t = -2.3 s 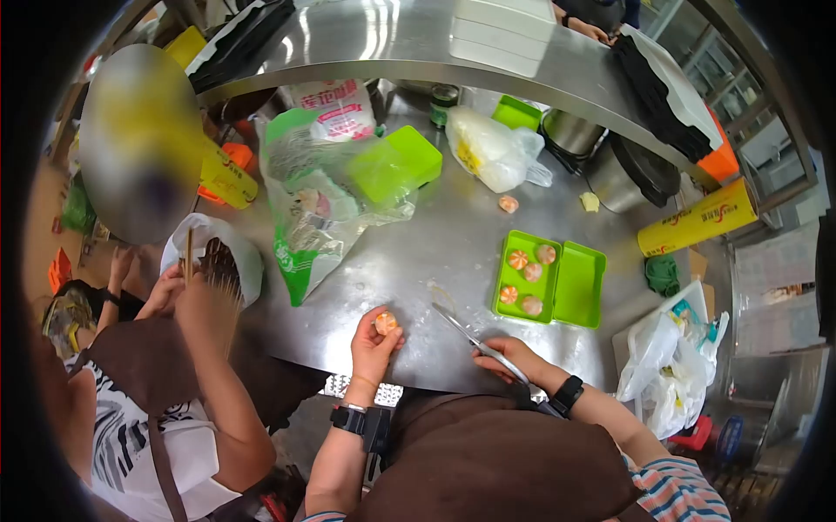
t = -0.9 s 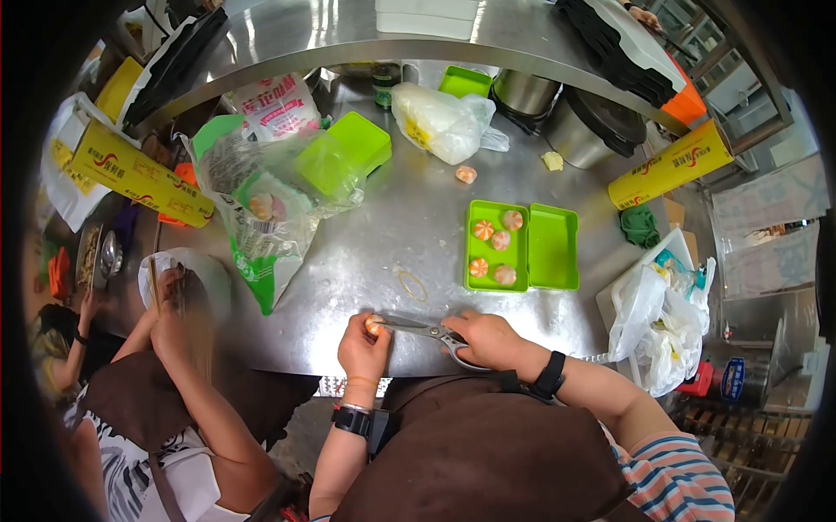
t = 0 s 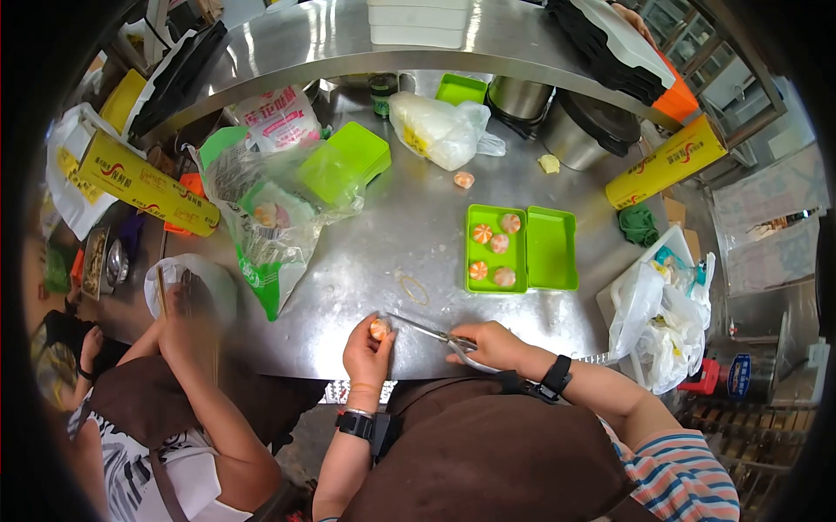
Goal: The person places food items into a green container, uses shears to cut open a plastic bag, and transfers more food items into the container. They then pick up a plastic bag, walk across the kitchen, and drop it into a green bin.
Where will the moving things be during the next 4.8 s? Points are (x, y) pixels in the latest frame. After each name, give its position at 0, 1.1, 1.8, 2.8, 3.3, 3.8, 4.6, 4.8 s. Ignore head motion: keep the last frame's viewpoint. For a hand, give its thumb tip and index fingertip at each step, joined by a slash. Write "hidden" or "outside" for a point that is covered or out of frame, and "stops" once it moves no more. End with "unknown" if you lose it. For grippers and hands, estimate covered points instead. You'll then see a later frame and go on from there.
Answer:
metal kitchen shears: (447, 338) (437, 332) (471, 333) (545, 331) (543, 338) (544, 337) (499, 338) (466, 331)
orange-striped fish ball: (380, 329) (380, 327) (373, 329) (486, 253) (490, 262) stops
orange-striped fish ball: (464, 180) (464, 180) (464, 180) (464, 180) (464, 180) (440, 224) (394, 312) (394, 311)
left hand: (394, 335)/(376, 317) (392, 332)/(373, 316) (385, 334)/(369, 314) (498, 262)/(503, 244) (502, 241)/(510, 226) (464, 187)/(476, 176) (405, 315)/(392, 304) (404, 315)/(393, 307)
right hand: (450, 359)/(457, 345) (442, 355)/(443, 340) (473, 351)/(476, 335) (559, 354)/(561, 329) (558, 357)/(557, 333) (560, 353)/(559, 331) (523, 357)/(511, 330) (493, 353)/(474, 325)

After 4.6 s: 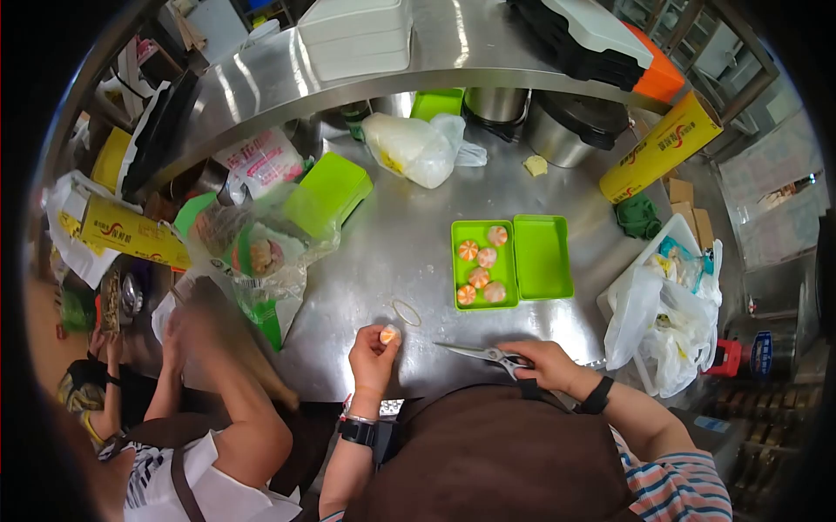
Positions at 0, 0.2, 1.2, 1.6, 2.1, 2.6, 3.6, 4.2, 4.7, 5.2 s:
metal kitchen shears: (491, 355) (452, 353) (434, 347) (443, 352) (441, 351) (445, 355) (474, 363) (506, 354) (511, 352) (517, 352)
orange-striped fish ball: (388, 335) (389, 334) (391, 334) (391, 335) (390, 335) (389, 337) (379, 345) (375, 342) (387, 338) (409, 336)
left hand: (398, 338)/(384, 328) (397, 338)/(387, 331) (400, 337)/(388, 333) (399, 339)/(387, 334) (401, 339)/(388, 334) (398, 338)/(385, 332) (390, 354)/(372, 332) (387, 347)/(357, 322) (385, 343)/(382, 311) (411, 342)/(407, 311)
right hand: (517, 372)/(502, 347) (485, 371)/(463, 345) (463, 367)/(441, 340) (472, 369)/(452, 342) (465, 371)/(447, 341) (468, 369)/(450, 341) (503, 377)/(481, 353) (530, 372)/(513, 345) (530, 368)/(511, 341) (457, 358)/(450, 330)

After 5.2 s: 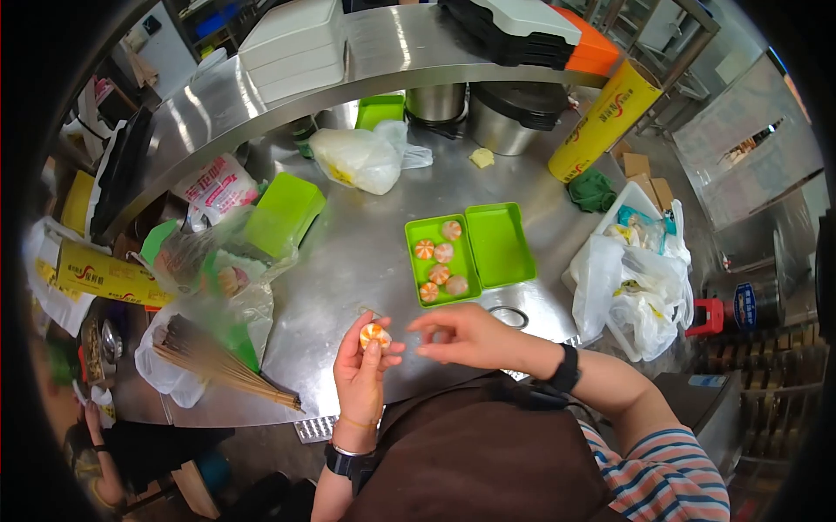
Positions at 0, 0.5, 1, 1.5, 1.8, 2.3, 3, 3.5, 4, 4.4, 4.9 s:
orange-striped fish ball: (375, 337) (376, 345) (373, 346) (369, 351) (383, 348) (373, 350) (361, 349) (330, 343) (401, 338) (470, 268) (456, 263)
left hand: (377, 342)/(369, 312) (375, 344)/(374, 322) (369, 343)/(370, 325) (356, 345)/(362, 329) (370, 346)/(376, 329) (362, 349)/(367, 332) (350, 347)/(357, 330) (317, 349)/(319, 330) (385, 363)/(368, 329) (337, 347)/(337, 336) (339, 342)/(338, 335)
right hand: (424, 351)/(414, 324) (388, 347)/(385, 350) (382, 350)/(380, 354) (377, 360)/(381, 363) (386, 356)/(386, 359) (371, 369)/(373, 366) (366, 362)/(365, 361) (369, 357)/(363, 352) (396, 334)/(391, 332) (459, 280)/(460, 267) (474, 250)/(474, 241)

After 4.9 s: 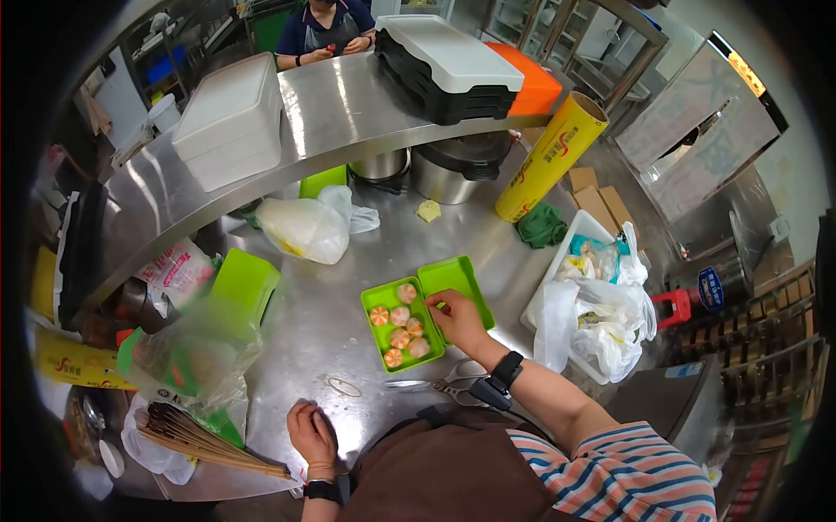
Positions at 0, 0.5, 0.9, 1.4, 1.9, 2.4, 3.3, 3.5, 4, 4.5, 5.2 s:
clear and green plastic bag: (193, 368) (193, 368) (193, 368) (193, 368) (226, 403) (234, 386) (231, 381) (230, 372) (238, 376) stops
clump of frozen fish balls: (199, 363) (199, 363) (199, 363) (199, 363) (226, 380) (236, 376) (255, 368) (267, 375) (302, 393) (305, 402) (316, 399)
left hand: (316, 415)/(314, 408) (315, 413)/(312, 407) (315, 414)/(312, 407) (225, 428)/(208, 416) (226, 465)/(224, 455) (236, 459)/(236, 448) (237, 444)/(230, 437) (229, 434)/(220, 426) (278, 463)/(239, 441) (285, 438)/(284, 423) (310, 426)/(300, 413)
right hand: (431, 311)/(430, 303) (412, 315)/(406, 312) (418, 314)/(410, 308) (345, 333)/(342, 326) (343, 380)/(334, 375) (231, 406)/(225, 404) (218, 399)/(214, 386) (227, 393)/(223, 378) (286, 449)/(265, 420) (293, 441)/(292, 418) (299, 428)/(306, 410)

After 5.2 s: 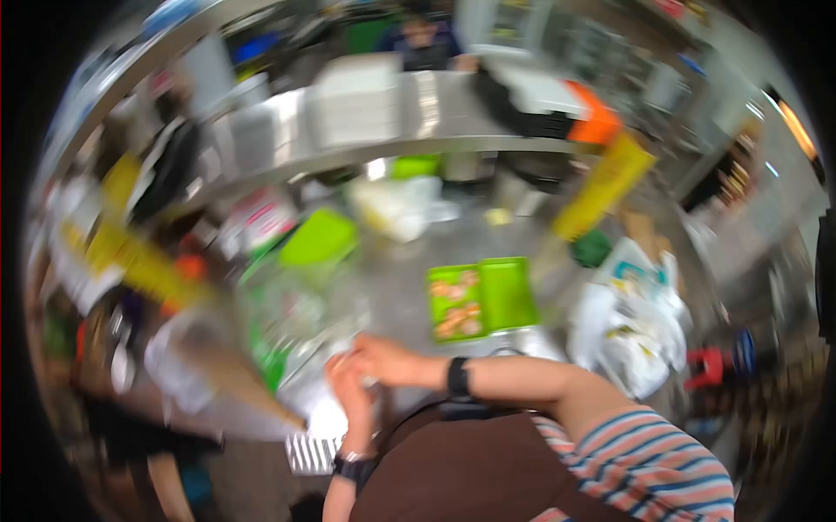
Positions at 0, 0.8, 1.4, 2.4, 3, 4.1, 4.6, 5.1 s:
metal kitchen shears: (496, 354) (496, 354) (496, 354) (496, 354) (496, 354) (476, 366) (484, 375) (484, 375)
clear and green plastic bag: (298, 313) (239, 303) (241, 292) stops
clump of frozen fish balls: (357, 352) (370, 346) hidden (362, 320) (374, 355) (372, 366) stops
left hand: (354, 369)/(348, 356) (311, 337)/(288, 315) (307, 385)/(301, 373) (321, 375)/(314, 364) (367, 363)/(354, 351) (369, 380)/(349, 357) (378, 376)/(371, 350) (386, 374)/(385, 348)
right hand: (346, 364)/(355, 354) (362, 360)/(342, 324) (349, 383)/(330, 374) (348, 306)/(339, 296) (393, 336)/(385, 330) (494, 381)/(488, 360) (458, 366)/(456, 352) (396, 370)/(396, 374)

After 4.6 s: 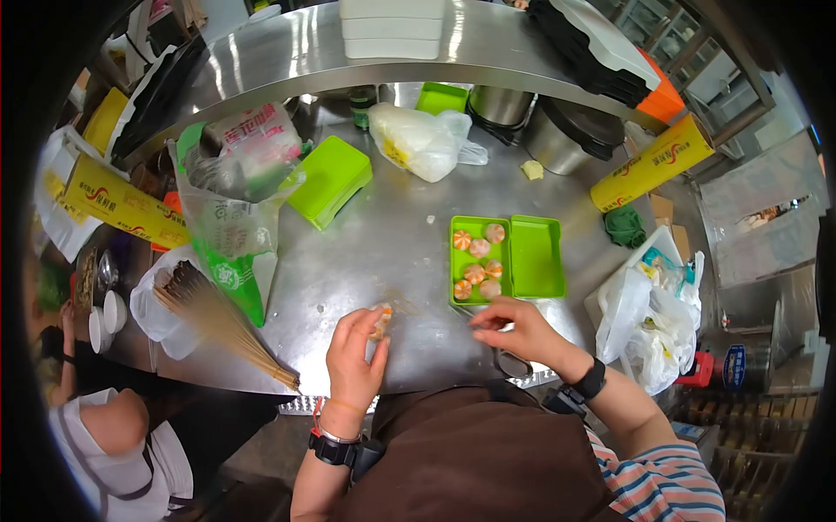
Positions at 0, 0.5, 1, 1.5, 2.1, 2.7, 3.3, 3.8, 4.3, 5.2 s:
metal kitchen shears: (498, 346) (498, 346) (498, 346) (498, 346) (498, 346) (493, 337) (483, 346) (430, 321) (419, 320) (447, 322)
clump of frozen fish balls: (380, 321) (378, 320) (375, 319) (375, 319) (375, 319) (375, 319) (370, 309) (363, 303) (364, 301) (367, 293)
left hand: (384, 342)/(379, 312) (394, 342)/(398, 314) (391, 358)/(391, 346) (340, 408)/(335, 410) (355, 456)/(334, 440) (328, 402)/(326, 380) (378, 326)/(360, 299) (380, 314)/(339, 295) (379, 315)/(340, 291) (369, 309)/(356, 280)
right hand: (479, 341)/(478, 323) (408, 341)/(407, 343) (400, 369)/(403, 365) (392, 368)/(392, 366) (456, 344)/(451, 342) (515, 363)/(510, 334) (500, 370)/(507, 346) (453, 351)/(432, 316) (433, 344)/(424, 319) (455, 342)/(449, 317)

